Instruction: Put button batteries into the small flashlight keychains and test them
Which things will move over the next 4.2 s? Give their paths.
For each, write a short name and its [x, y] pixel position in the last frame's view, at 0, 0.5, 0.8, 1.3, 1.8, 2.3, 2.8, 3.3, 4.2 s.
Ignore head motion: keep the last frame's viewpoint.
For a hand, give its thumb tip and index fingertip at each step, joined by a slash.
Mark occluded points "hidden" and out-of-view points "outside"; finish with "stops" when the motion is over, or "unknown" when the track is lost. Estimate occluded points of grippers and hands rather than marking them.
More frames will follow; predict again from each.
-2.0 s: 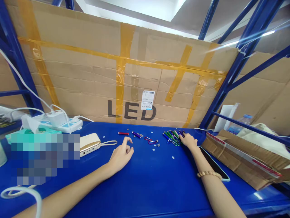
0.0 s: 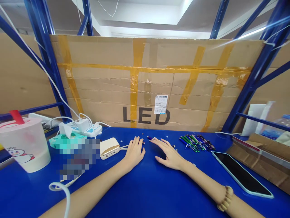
left hand: [143, 147]/[143, 139] [142, 148]/[146, 146] [142, 147]/[148, 146] [143, 145]/[148, 140] [144, 146]/[148, 144] [146, 146]/[148, 144] [143, 142]/[142, 144] [140, 139]/[138, 141] [140, 136]/[138, 139]
right hand: [156, 157]/[150, 141] [152, 158]/[146, 142] [152, 160]/[147, 140] [153, 154]/[150, 136] [156, 148]/[151, 137] [157, 146]/[154, 139] [160, 146]/[160, 147] [162, 147]/[160, 147] [163, 146]/[162, 148]

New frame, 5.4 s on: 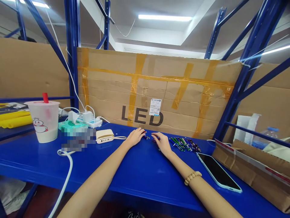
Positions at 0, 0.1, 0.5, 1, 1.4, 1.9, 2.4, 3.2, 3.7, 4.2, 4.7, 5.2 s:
right hand: [153, 135]/[150, 135] [152, 135]/[149, 134] [151, 134]/[150, 134] [150, 135]/[150, 137] [152, 137]/[151, 133] [149, 143]/[149, 136] [150, 142]/[148, 139] [148, 142]/[148, 142] [149, 142]/[148, 143] [150, 135]/[149, 136] [150, 136]/[148, 136] [152, 137]/[150, 132]

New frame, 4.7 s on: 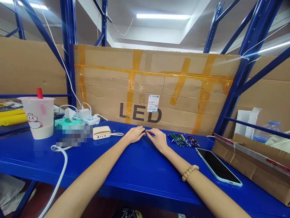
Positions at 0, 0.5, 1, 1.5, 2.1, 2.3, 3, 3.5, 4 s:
red mini flashlight: [144, 131] [138, 127] [141, 129] [142, 130] [143, 131] [143, 131] [144, 132] [143, 130] [151, 132]
left hand: [145, 133]/[144, 133] [140, 127]/[139, 128] [143, 131]/[142, 131] [143, 131]/[142, 131] [145, 132]/[144, 131] [146, 134]/[146, 133] [145, 133]/[145, 133] [145, 131]/[144, 131] [152, 133]/[151, 134]
right hand: [147, 132]/[146, 132] [150, 132]/[148, 128] [145, 139]/[145, 134] [145, 139]/[145, 138] [147, 132]/[147, 132] [148, 130]/[147, 131] [147, 132]/[145, 132] [161, 130]/[161, 132] [159, 139]/[159, 139]

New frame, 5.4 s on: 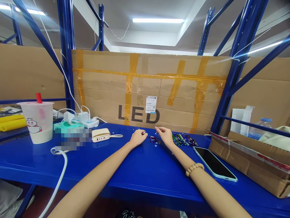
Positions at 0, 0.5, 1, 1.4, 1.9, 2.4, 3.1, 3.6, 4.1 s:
red mini flashlight: [144, 133] [144, 134] [144, 135] [146, 138] [149, 137] [148, 137] [146, 133] [139, 129] [138, 129]
left hand: [145, 134]/[144, 138] [146, 135]/[147, 137] [146, 136]/[145, 140] [148, 138]/[147, 141] [150, 137]/[150, 140] [149, 139]/[148, 141] [147, 134]/[147, 139] [141, 129]/[140, 134] [143, 126]/[141, 132]
right hand: [155, 127]/[155, 130] [147, 130]/[146, 130] [146, 133]/[146, 134] [148, 137]/[151, 143] [150, 136]/[153, 142] [149, 137]/[152, 143] [151, 129]/[152, 138] [149, 141]/[149, 137] [153, 141]/[150, 140]

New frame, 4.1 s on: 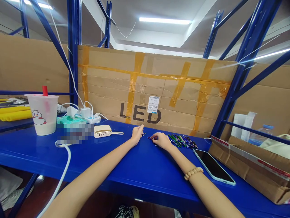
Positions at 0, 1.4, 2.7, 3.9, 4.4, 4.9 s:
red mini flashlight: [140, 128] [142, 130] [143, 129] [145, 129] [147, 131] [151, 132]
left hand: [144, 125]/[142, 131] [144, 133]/[142, 134] [149, 128]/[144, 133] [149, 130]/[145, 133] [148, 136]/[144, 138] [147, 135]/[143, 137]
right hand: [154, 140]/[150, 139] [149, 140]/[150, 141] [148, 133]/[146, 132] [150, 132]/[150, 137] [150, 130]/[147, 130] [149, 133]/[146, 130]

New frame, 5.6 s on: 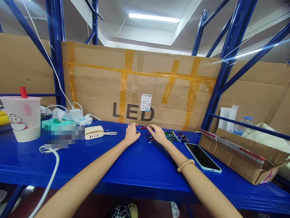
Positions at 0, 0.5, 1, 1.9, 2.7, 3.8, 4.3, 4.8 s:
red mini flashlight: [144, 128] [165, 129] hidden hidden hidden hidden hidden hidden
blue mini flashlight: [138, 131] [136, 132] [136, 132] [132, 126] [139, 129] [136, 127] [136, 128] [137, 131]
left hand: [138, 132]/[138, 127] [131, 131]/[135, 129] [135, 132]/[137, 132] [132, 126]/[132, 127] [141, 131]/[140, 132] [143, 133]/[138, 128] [142, 130]/[136, 131] [140, 133]/[137, 134]
right hand: [148, 128]/[147, 128] [167, 128]/[167, 130] [157, 130]/[156, 130] [142, 136]/[141, 131] [143, 136]/[141, 132] [142, 134]/[141, 133] [146, 126]/[144, 127] [140, 130]/[138, 130]

